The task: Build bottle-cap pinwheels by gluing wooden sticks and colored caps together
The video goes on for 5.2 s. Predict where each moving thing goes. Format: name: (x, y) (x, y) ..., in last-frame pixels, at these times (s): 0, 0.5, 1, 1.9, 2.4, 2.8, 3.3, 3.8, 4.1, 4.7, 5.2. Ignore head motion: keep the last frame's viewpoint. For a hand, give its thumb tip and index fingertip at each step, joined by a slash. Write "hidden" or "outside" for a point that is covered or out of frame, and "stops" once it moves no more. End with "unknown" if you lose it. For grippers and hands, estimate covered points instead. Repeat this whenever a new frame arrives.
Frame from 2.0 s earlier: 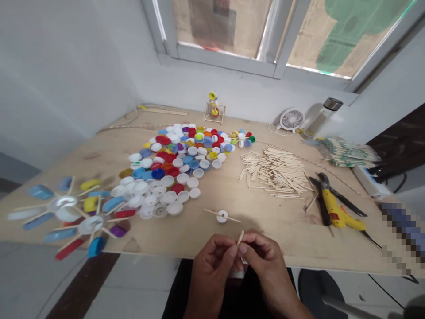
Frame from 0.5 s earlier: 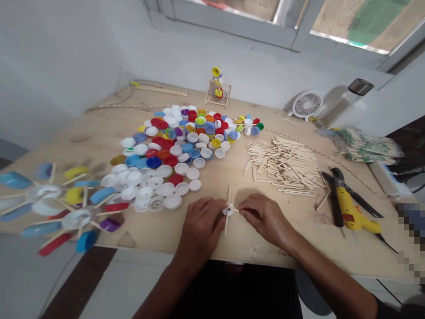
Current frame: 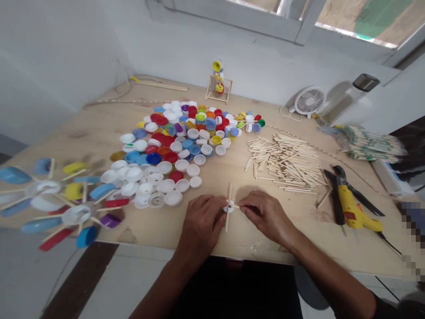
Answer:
white bottle-cap hub with wooden spokes: (229, 206) (229, 206) (229, 207) (229, 209) (232, 213) (231, 205) (211, 209) (205, 211) (206, 208) (211, 210) (208, 204)
short wooden stick: (238, 207) (239, 207) (239, 207) (239, 207) (243, 207) (241, 200) (219, 197) (219, 206) (219, 211) (218, 222) (198, 214)
left hand: (223, 212)/(230, 206) (223, 212)/(230, 208) (223, 212)/(230, 208) (222, 214)/(230, 210) (222, 216)/(228, 211) (213, 205)/(230, 196) (203, 219)/(206, 210) (192, 227)/(191, 217) (125, 274)/(134, 273) (199, 239)/(205, 233) (203, 215)/(205, 209)
right hand: (243, 207)/(236, 210) (243, 207)/(237, 211) (244, 207)/(237, 211) (244, 208)/(237, 211) (266, 219)/(261, 218) (276, 230)/(269, 231) (254, 218)/(246, 214) (206, 213)/(201, 207) (208, 211)/(204, 208) (248, 210)/(234, 202) (269, 230)/(257, 220)

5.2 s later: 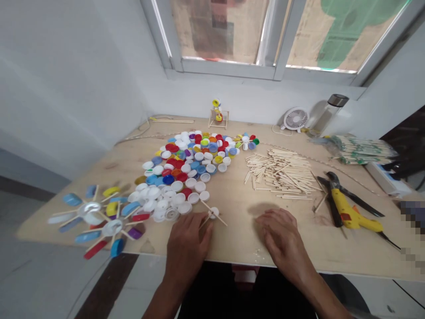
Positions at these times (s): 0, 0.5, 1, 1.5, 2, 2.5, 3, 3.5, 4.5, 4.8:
white bottle-cap hub with wooden spokes: (213, 213) (225, 222) stops
short wooden stick: (205, 222) (216, 227) stops
short wooden stick: hidden hidden hidden hidden hidden hidden (251, 214) (236, 223) stops
left hand: (209, 223)/(211, 218) (213, 233)/(219, 226) (222, 241)/(227, 222) (221, 241)/(227, 222) (221, 240)/(227, 222) (216, 240)/(225, 221) (212, 238)/(217, 225) (213, 229)/(219, 227) (212, 231)/(217, 220) (211, 231)/(219, 226)
right hand: (267, 232)/(255, 223) (267, 237)/(258, 230) (266, 236)/(258, 231) (264, 233)/(257, 230) (266, 228)/(260, 227) (262, 187)/(261, 191) (256, 214)/(254, 217) (237, 222)/(233, 225) stops

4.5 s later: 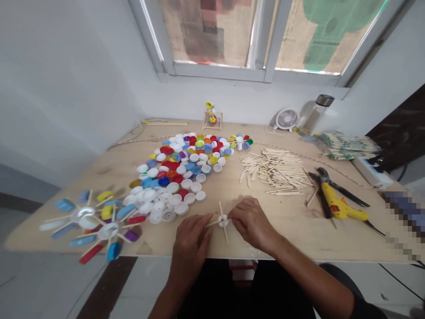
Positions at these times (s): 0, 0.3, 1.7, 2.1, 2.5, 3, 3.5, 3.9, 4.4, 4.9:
short wooden stick: (230, 220) (231, 220) (229, 246) (232, 247) (226, 241) (219, 235) (221, 233) (219, 236) stops
yellow hot glue gun: (335, 203) (335, 203) (335, 203) (335, 203) (336, 203) (334, 202) (322, 226) (259, 264) stops
left hand: (208, 229)/(213, 217) (207, 229)/(215, 224) (223, 250)/(229, 241) unknown
right hand: (233, 218)/(228, 222) (233, 217)/(228, 221) (235, 247)/(228, 237) (246, 250)/(239, 234) (356, 214)/(348, 201) (346, 213)/(337, 200) (311, 230)/(309, 217) (252, 272)/(250, 265) (247, 261)/(254, 264) (250, 263)/(256, 265)

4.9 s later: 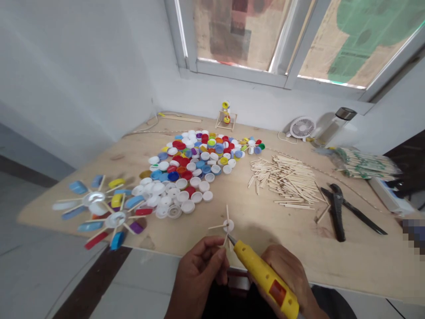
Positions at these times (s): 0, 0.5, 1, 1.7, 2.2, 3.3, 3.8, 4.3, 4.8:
short wooden stick: (225, 242) (225, 241) (225, 241) (225, 241) (225, 242) hidden hidden hidden (242, 245)
yellow hot glue gun: (265, 278) (267, 272) (265, 276) (265, 274) (265, 277) (334, 241) (351, 224) stops
right hand: (258, 279)/(262, 281) (258, 272)/(265, 279) (258, 272)/(265, 279) (257, 273)/(265, 278) (262, 275)/(264, 283) (327, 241)/(324, 231) (356, 232)/(348, 221) (367, 244)/(363, 226) (246, 258)/(241, 260)

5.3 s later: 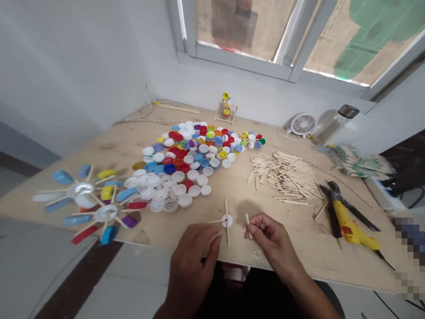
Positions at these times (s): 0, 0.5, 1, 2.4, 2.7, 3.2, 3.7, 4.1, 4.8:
short wooden stick: (248, 225) (235, 219) (236, 220) (236, 222) (237, 222) (239, 222) stops
left hand: (218, 239)/(223, 235) (216, 221)/(221, 221) (215, 221)/(222, 221) (216, 221)/(222, 222) (216, 222)/(222, 222) (217, 228)/(225, 216) (231, 242)/(232, 221) (228, 242)/(233, 222) (209, 236)/(218, 229)
right hand: (246, 226)/(247, 235) (239, 218)/(237, 224) (240, 219)/(236, 224) (240, 220)/(237, 225) (241, 221)/(237, 225) (249, 221)/(245, 223) (267, 235)/(259, 227) (269, 231)/(263, 226) (271, 231)/(265, 227)

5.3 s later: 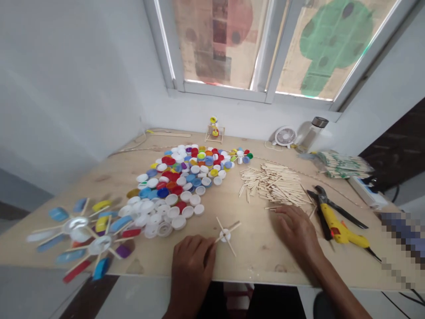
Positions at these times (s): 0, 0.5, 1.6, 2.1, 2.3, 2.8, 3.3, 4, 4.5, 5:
short wooden stick: (218, 240) (219, 242) (219, 241) (218, 241) (219, 241) (218, 239) (218, 233) (218, 229) stops
short wooden stick: (234, 227) (234, 226) (234, 227) (232, 224) (234, 225) (238, 235) (238, 238) stops
short wooden stick: (273, 208) (247, 209) (244, 226) (244, 226) (244, 226) (244, 226) hidden hidden hidden hidden
short wooden stick: hidden hidden hidden (235, 196) (234, 197) (239, 212) (236, 230) (235, 234) (234, 233) (242, 227)
left hand: (212, 245)/(216, 245) (214, 246)/(219, 247) (215, 246)/(218, 248) (214, 245)/(217, 246) (215, 246)/(217, 248) (214, 238)/(217, 243) (209, 239)/(216, 231) (219, 248)/(224, 243) stops
right hand: (279, 218)/(273, 215) (252, 212)/(248, 213) (248, 201)/(247, 203) (238, 190)/(237, 192) (237, 193)/(235, 196) (245, 211)/(243, 215) (239, 230)/(236, 235) (235, 230)/(234, 236) (234, 232)/(234, 237) (247, 230)/(242, 233)

